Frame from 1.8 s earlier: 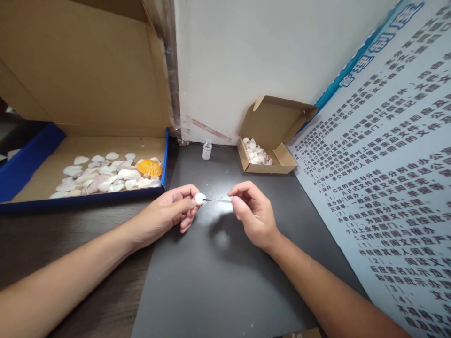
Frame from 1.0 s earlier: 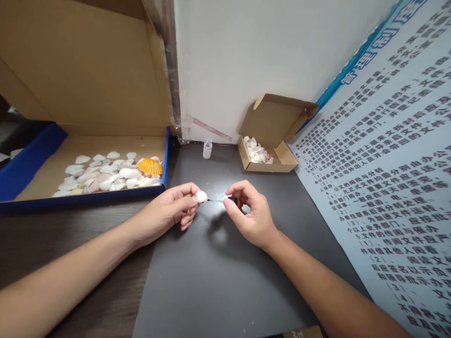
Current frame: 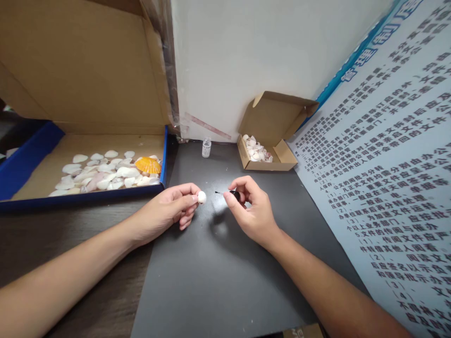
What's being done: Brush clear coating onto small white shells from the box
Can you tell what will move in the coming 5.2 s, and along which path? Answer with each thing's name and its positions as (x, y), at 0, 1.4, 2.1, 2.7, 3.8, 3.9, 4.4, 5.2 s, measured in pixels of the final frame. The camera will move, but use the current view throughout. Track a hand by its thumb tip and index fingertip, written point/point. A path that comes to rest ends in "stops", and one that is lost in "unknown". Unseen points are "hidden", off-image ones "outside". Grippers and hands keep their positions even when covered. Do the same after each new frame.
small white shell: (202, 197) (199, 196) (197, 195) (197, 194) (197, 194) (196, 194) (194, 192) (190, 191)
black bottle cap with brush: (233, 194) (226, 191) (222, 199) (220, 195) (222, 195) (221, 197) (210, 210) (211, 211)
left hand: (204, 196)/(201, 203) (203, 195)/(197, 203) (201, 194)/(195, 200) (200, 194)/(195, 199) (200, 193)/(195, 197) (200, 193)/(195, 197) (198, 190)/(192, 195) (191, 190)/(186, 195)
right hand: (226, 196)/(231, 194) (223, 195)/(229, 192) (216, 205)/(221, 200) (218, 202)/(216, 194) (222, 203)/(217, 192) (221, 205)/(220, 194) (211, 216)/(211, 214) (216, 215)/(210, 216)

